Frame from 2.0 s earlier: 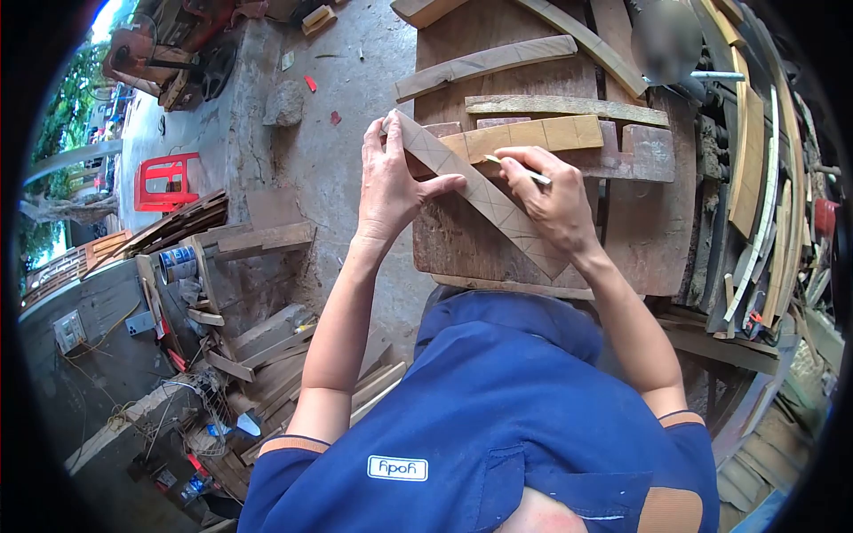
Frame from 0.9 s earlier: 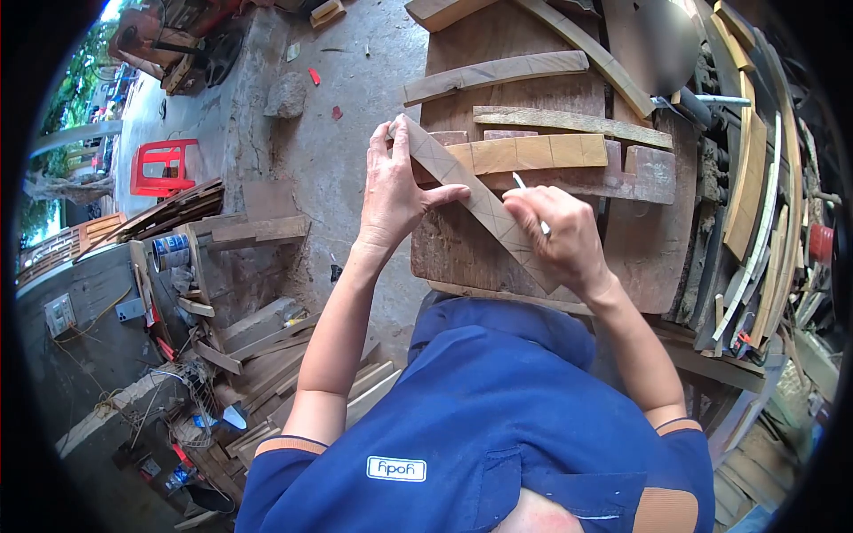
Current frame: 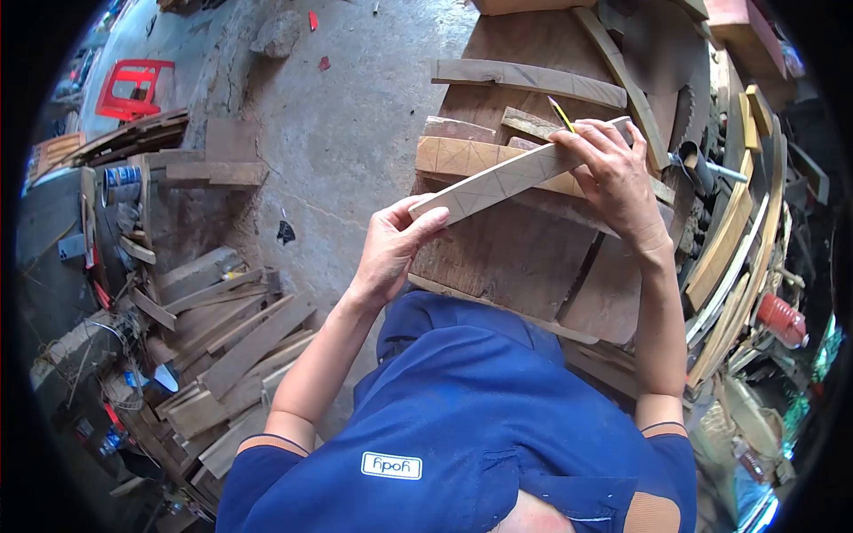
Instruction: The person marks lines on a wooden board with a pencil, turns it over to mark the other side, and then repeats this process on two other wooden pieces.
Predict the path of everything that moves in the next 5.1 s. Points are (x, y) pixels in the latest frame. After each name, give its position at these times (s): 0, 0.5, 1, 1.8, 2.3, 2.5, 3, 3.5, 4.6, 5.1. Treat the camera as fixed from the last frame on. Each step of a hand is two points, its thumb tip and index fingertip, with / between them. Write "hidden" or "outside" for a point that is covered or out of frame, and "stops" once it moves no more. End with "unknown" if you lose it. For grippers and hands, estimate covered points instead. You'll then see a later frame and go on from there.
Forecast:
pale wooden slat with pencil marks: (517, 175) (512, 167) (513, 161) (512, 158) (508, 157) (511, 155) (508, 156) (508, 156) (514, 153) (515, 234)
yellow and black pencil: (569, 127) (559, 111) (554, 101) (550, 98) (565, 83) (576, 72) (486, 139) (470, 145) (549, 103) (622, 216)
left hand: (439, 211)/(447, 199) (451, 211)/(457, 198) (467, 205)/(475, 195) (471, 199)/(478, 194) (471, 199)/(477, 197) (471, 199)/(478, 198) (471, 200)/(477, 200) (472, 199)/(477, 203) (471, 200)/(477, 197) (459, 246)/(462, 246)
right hand: (580, 167)/(559, 135) (578, 150)/(546, 118) (577, 139)/(542, 111) (572, 136)/(535, 106) (576, 135)/(540, 81) (565, 111)/(543, 53) (468, 146)/(474, 145) (457, 154)/(464, 148) (526, 110)/(518, 95) (597, 223)/(605, 194)

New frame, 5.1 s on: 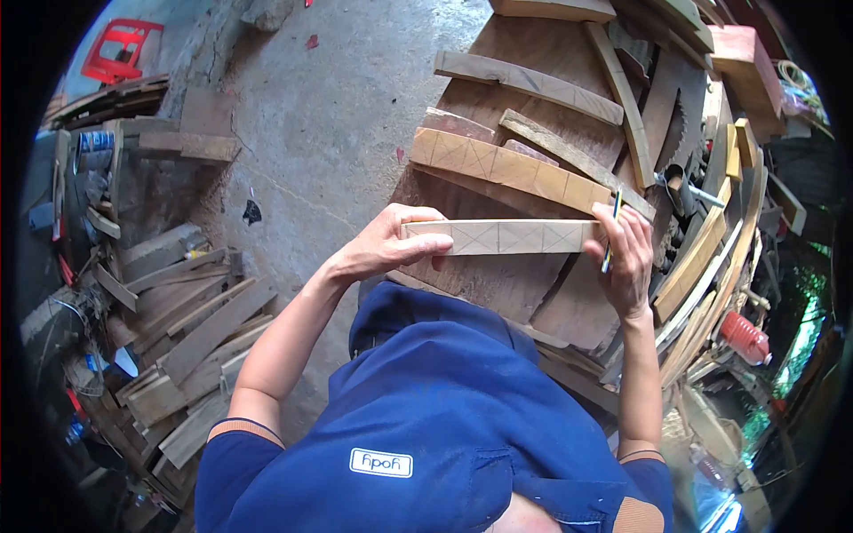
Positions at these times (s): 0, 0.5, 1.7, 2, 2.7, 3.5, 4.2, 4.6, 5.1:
pale wooden slat with pencil marks: (507, 237) (505, 208) (519, 196) (520, 196) (504, 195) (529, 208) (513, 206) stops
yellow and black pencil: (612, 231) (577, 276) (578, 265) (579, 262) (582, 262) (585, 263) (552, 167) (542, 171) (566, 203)
left hand: (450, 245)/(451, 244) (474, 155)/(461, 124) (483, 135)/(469, 96) (482, 134)/(466, 98) (476, 133)/(472, 97) (504, 185)/(474, 93) stops
right hand: (586, 234)/(598, 207) (544, 277)/(570, 257) (551, 272)/(573, 246) (553, 270)/(574, 245) unknown

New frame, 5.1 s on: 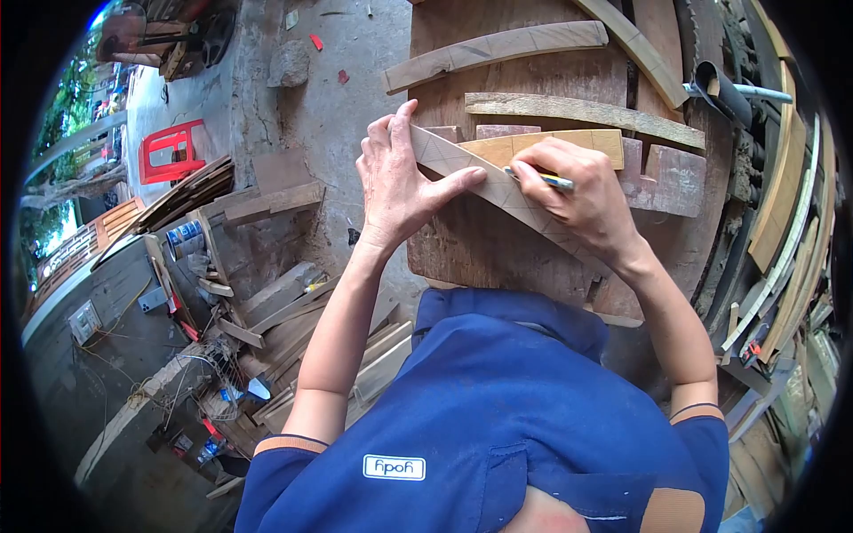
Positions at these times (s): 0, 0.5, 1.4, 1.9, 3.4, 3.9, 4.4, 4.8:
pale wooden slat with pencil marks: (503, 193) (503, 190) (505, 195) (510, 194) (520, 184) (500, 175) stops
yellow and black pencil: (540, 177) (543, 178) (503, 151) (542, 172) (590, 127) (570, 95) (576, 92) (572, 86)
right hand: (517, 169)/(521, 166) (519, 176)/(527, 171) (482, 151)/(488, 145) (526, 165)/(524, 161) (602, 149)/(567, 124) (589, 123)/(543, 97) (600, 126)/(549, 95) (598, 117)/(546, 90)

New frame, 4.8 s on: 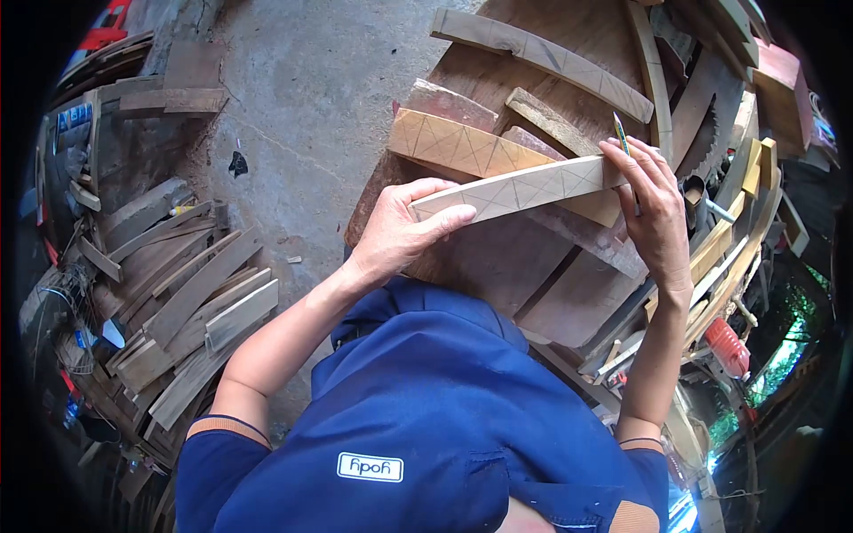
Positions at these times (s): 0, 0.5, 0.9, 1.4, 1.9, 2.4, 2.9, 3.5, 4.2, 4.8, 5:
pale wooden slat with pencil marks: (521, 189) (526, 187) (529, 186) (536, 185) (536, 186) (537, 185) (537, 186) (537, 184) (536, 184) (521, 215) (508, 246)
yellow and black pencil: (626, 153) (625, 153) (625, 151) (602, 150) (526, 161) (575, 150) (574, 152) (580, 151) (534, 162) (641, 189) (619, 252)
left hand: (472, 213)/(472, 198) (472, 214)/(474, 205) (474, 211)/(478, 198) (473, 209)/(475, 198) (472, 211)/(473, 203) (473, 209)/(474, 201) (474, 212)/(473, 203) (472, 209)/(473, 199) (474, 211)/(473, 204) (456, 225)/(460, 219) (443, 249)/(448, 236)
right hand: (625, 185)/(607, 143) (625, 180)/(604, 139) (626, 180)/(605, 134) (579, 153)/(557, 134) (503, 170)/(503, 162) (551, 160)/(550, 156) (553, 156)/(550, 150) (556, 155)/(553, 150) (515, 168)/(515, 162) (622, 188)/(620, 162) (578, 270)/(604, 225)

